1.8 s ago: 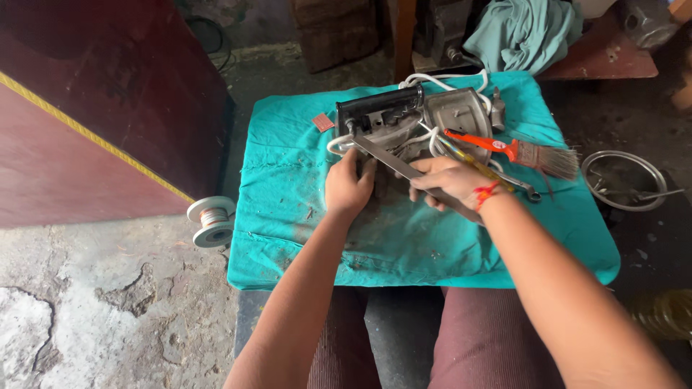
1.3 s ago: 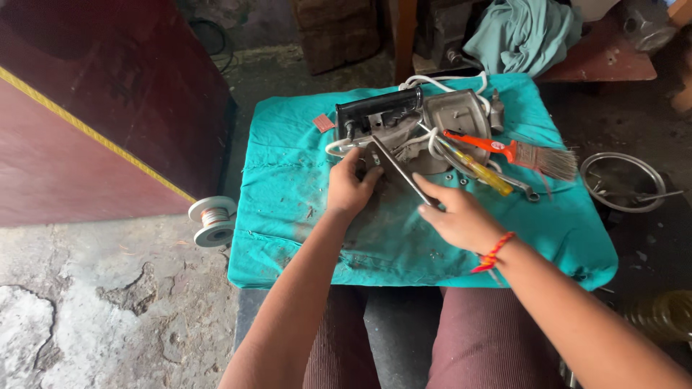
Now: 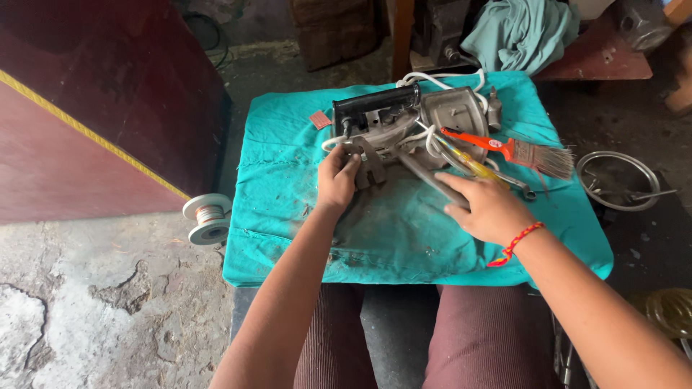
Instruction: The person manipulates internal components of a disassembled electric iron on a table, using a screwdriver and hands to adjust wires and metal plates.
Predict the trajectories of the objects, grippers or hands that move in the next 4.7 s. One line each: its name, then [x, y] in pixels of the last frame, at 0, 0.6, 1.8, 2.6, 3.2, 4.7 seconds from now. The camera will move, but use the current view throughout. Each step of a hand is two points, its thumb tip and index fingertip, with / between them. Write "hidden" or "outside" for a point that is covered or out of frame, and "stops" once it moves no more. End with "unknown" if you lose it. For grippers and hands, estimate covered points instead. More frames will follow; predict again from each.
flat metal file: [449, 192] [403, 176] [403, 176] [430, 192] [578, 118] hidden
dark notched metal plate: [365, 162] [374, 180] [361, 170] [367, 179] [369, 181] [373, 176]
worn piece of sandpaper: [426, 160] [426, 160] [426, 160] [426, 160] [426, 160] [404, 169]
left hand: [357, 157]/[359, 153] [369, 170]/[371, 161] [357, 164]/[365, 158] [354, 174]/[359, 161] [356, 176]/[360, 164] [376, 178]/[372, 157]
right hand: [443, 208]/[436, 173] [417, 156]/[414, 155] [371, 198]/[369, 169] [427, 204]/[433, 185] [578, 114]/[572, 118] [406, 180]/[401, 172]

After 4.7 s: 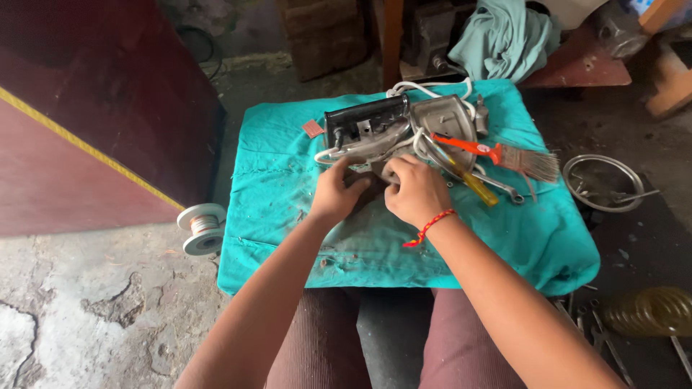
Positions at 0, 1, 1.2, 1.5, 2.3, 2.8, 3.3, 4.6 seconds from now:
dark notched metal plate: [363, 182] [374, 157] [375, 169] [369, 176] [367, 172] [366, 177] stops
worn piece of sandpaper: [388, 171] [392, 144] [387, 176] [385, 156] hidden hidden hidden hidden
left hand: [366, 184]/[361, 163] [379, 174]/[387, 161] [387, 189]/[389, 176] [387, 189]/[384, 182] [380, 179]/[382, 172] [384, 187]/[386, 180] [381, 181]/[380, 170] [378, 174]/[381, 165]
right hand: [395, 185]/[390, 176] [388, 174]/[381, 164] [384, 185]/[379, 157] [384, 180]/[377, 165] [360, 195]/[360, 188] [363, 184]/[372, 155] [348, 218]/[339, 202] [357, 196]/[369, 158]

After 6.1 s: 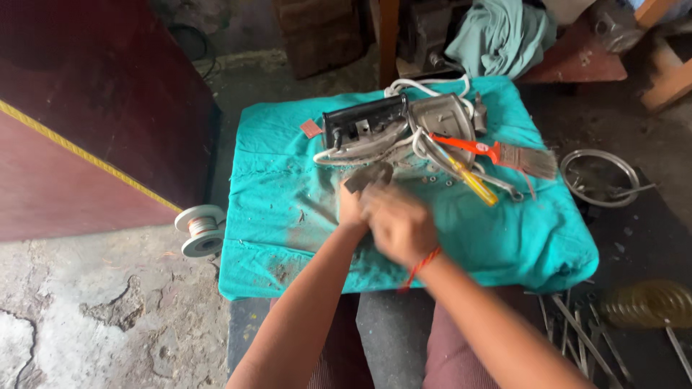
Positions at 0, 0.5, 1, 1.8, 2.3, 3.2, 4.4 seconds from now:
worn piece of sandpaper: hidden [377, 180] [384, 175] [365, 200] [374, 193] [353, 205] hidden
left hand: [381, 179]/[380, 170] [381, 191]/[379, 187] [382, 189]/[381, 185] [379, 176]/[379, 176] [383, 190]/[382, 173] [361, 170]/[367, 160] [375, 183]/[375, 178]
right hand: [376, 208]/[368, 205] [378, 188]/[373, 180] [384, 182]/[380, 174] [367, 213]/[362, 204] [380, 196]/[374, 194] [357, 216]/[349, 207] [361, 201]/[356, 195]

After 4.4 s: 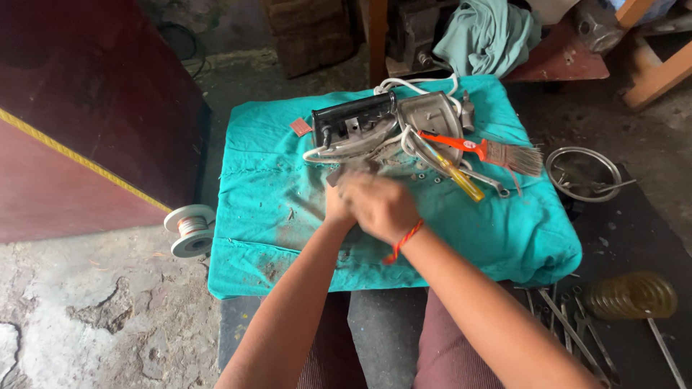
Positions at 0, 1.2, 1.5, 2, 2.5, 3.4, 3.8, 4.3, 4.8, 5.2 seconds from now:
right hand: [351, 199]/[347, 192] [351, 206]/[342, 197] [346, 193]/[338, 187] [366, 158]/[363, 153] [329, 210]/[323, 198] [357, 177]/[352, 160] [346, 199]/[346, 181] [367, 207]/[339, 195] [368, 201]/[343, 189] [354, 193]/[354, 189]

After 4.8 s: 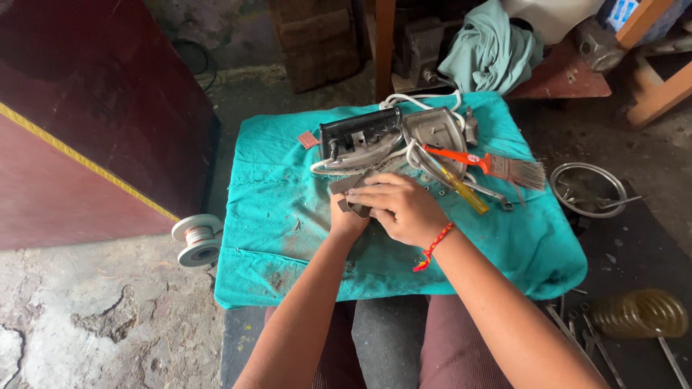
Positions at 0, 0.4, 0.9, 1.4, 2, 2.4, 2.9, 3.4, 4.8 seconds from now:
worn piece of sandpaper: [360, 207] [353, 194] hidden hidden hidden hidden hidden hidden [360, 180]
left hand: [378, 196]/[372, 179] [376, 194]/[374, 187] [369, 187]/[358, 171] [372, 190]/[372, 184] [373, 188]/[368, 177] [374, 192]/[372, 177] [361, 185]/[364, 176] [369, 193]/[365, 180] [369, 189]/[368, 173]
right hand: [374, 210]/[351, 198] [361, 202]/[361, 198] [366, 205]/[354, 199] [359, 216]/[347, 207] [368, 203]/[353, 197] [371, 201]/[355, 194] [357, 220]/[344, 209] [370, 188]/[362, 178] [368, 196]/[362, 191]

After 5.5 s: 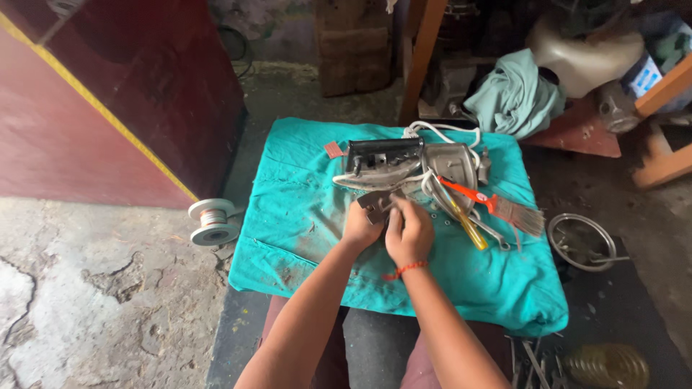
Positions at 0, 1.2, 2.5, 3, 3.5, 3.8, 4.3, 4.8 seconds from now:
dark notched metal plate: [376, 204] [369, 204] [373, 196] [372, 199] [372, 200] [374, 202] [357, 208] [365, 198]
worn piece of sandpaper: [396, 197] [372, 216] [390, 200] [382, 194] [386, 192] [385, 190] [356, 219] [375, 197]
right hand: [395, 207]/[393, 196] [378, 218]/[370, 215] [393, 203]/[392, 199] [388, 206]/[382, 195] [393, 198]/[388, 192] [386, 190]/[382, 186] [369, 227]/[358, 222] [381, 209]/[373, 203]

